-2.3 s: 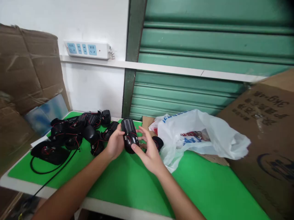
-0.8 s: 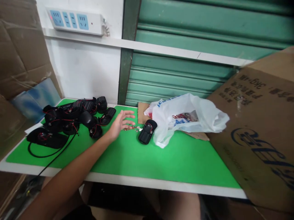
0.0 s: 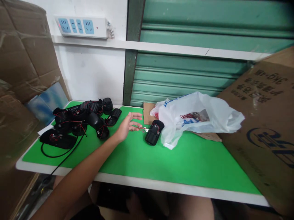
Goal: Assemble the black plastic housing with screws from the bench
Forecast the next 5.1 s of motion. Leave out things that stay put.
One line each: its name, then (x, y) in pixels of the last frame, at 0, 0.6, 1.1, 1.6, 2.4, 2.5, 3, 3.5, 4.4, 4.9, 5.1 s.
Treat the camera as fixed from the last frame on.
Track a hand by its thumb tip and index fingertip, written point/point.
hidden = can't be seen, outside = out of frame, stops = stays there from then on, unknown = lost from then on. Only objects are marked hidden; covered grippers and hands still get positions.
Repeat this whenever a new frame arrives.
black plastic housing with red wires: (154, 132) (154, 132) (154, 132) (158, 130) (135, 113) (139, 116) (142, 123) (138, 120) (138, 122) stops
left hand: (132, 111)/(141, 116) (142, 125)/(142, 122) (143, 131)/(144, 130) (141, 128)/(141, 130) (125, 110)/(136, 110) (129, 113)/(136, 110) (138, 114)/(143, 113) (134, 111)/(136, 108) (135, 114)/(138, 111) stops
right hand: (122, 188)/(125, 185) (125, 195)/(124, 188) (149, 159)/(146, 155) (154, 140)/(153, 138) (149, 112)/(144, 108) (149, 110)/(145, 106) (147, 115)/(145, 112) (141, 119)/(143, 119) (140, 123)/(138, 122) (141, 124)/(136, 123) (141, 124)/(136, 124)

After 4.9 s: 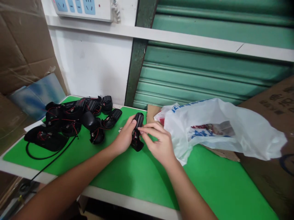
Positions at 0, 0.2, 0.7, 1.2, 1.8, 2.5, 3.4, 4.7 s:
right hand: (143, 131)/(137, 130) (143, 131)/(137, 130) (143, 131)/(138, 131) (143, 132)/(139, 132) (142, 132)/(139, 132) (143, 131)/(139, 132) (142, 131)/(138, 132) (143, 132)/(141, 136)

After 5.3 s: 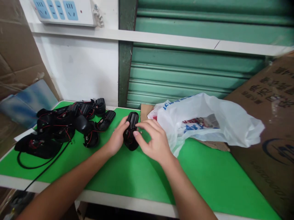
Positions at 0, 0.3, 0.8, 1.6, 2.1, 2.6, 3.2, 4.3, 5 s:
left hand: (131, 121)/(135, 116) (130, 119)/(137, 114) (136, 130)/(136, 115) (136, 128)/(135, 115) (136, 126)/(135, 114) (135, 126)/(135, 113) (135, 126)/(135, 113) (133, 127)/(134, 114) (133, 128)/(133, 115)
right hand: (137, 130)/(135, 128) (137, 125)/(136, 120) (139, 124)/(141, 117) (136, 127)/(141, 113) (136, 127)/(141, 113) (136, 126)/(140, 113) stops

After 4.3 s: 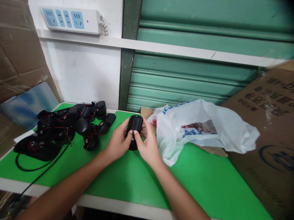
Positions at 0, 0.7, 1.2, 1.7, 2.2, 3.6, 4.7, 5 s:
black plastic housing with red wires: (135, 131) (135, 132) (136, 133) (138, 135) (138, 137) (124, 128) (131, 135) (131, 135)
left hand: (133, 130)/(135, 118) (133, 132)/(134, 118) (135, 132)/(136, 119) (139, 134)/(136, 120) (137, 133)/(135, 123) (125, 122)/(126, 117) (132, 128)/(133, 122) (132, 128)/(134, 123)
right hand: (135, 131)/(139, 118) (135, 131)/(138, 118) (137, 131)/(141, 117) (138, 131)/(142, 118) (140, 129)/(141, 117) (143, 128)/(141, 130) (146, 126)/(143, 125) (144, 127)/(140, 127)

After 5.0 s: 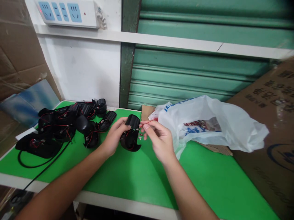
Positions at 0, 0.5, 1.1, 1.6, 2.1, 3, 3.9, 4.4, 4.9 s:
left hand: (132, 126)/(134, 121) (132, 127)/(134, 122) (132, 127)/(133, 120) (132, 128)/(132, 121) (133, 129)/(132, 119) (136, 131)/(133, 120) (135, 128)/(134, 117) stops
right hand: (144, 124)/(140, 124) (141, 126)/(137, 126) (138, 129)/(135, 130) (138, 130)/(135, 131) (139, 131)/(136, 134) (143, 130)/(140, 120) (135, 129)/(136, 122) stops

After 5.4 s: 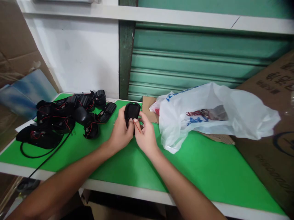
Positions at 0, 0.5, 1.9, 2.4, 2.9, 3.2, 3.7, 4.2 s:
black plastic housing with red wires: (132, 117) (133, 117) (136, 120) (132, 123) (130, 128) (127, 130) (126, 130) (125, 125)
left hand: (133, 119)/(131, 107) (134, 120)/(132, 107) (131, 114)/(133, 107) (132, 114)/(131, 109) (128, 112)/(131, 109) (132, 114)/(133, 109) (130, 114)/(133, 109) (128, 109)/(131, 101)
right hand: (133, 119)/(132, 112) (133, 119)/(133, 112) (141, 116)/(140, 108) (139, 122)/(141, 111) (131, 124)/(130, 125) (132, 127)/(128, 129) (132, 127)/(127, 128) (138, 119)/(137, 114)

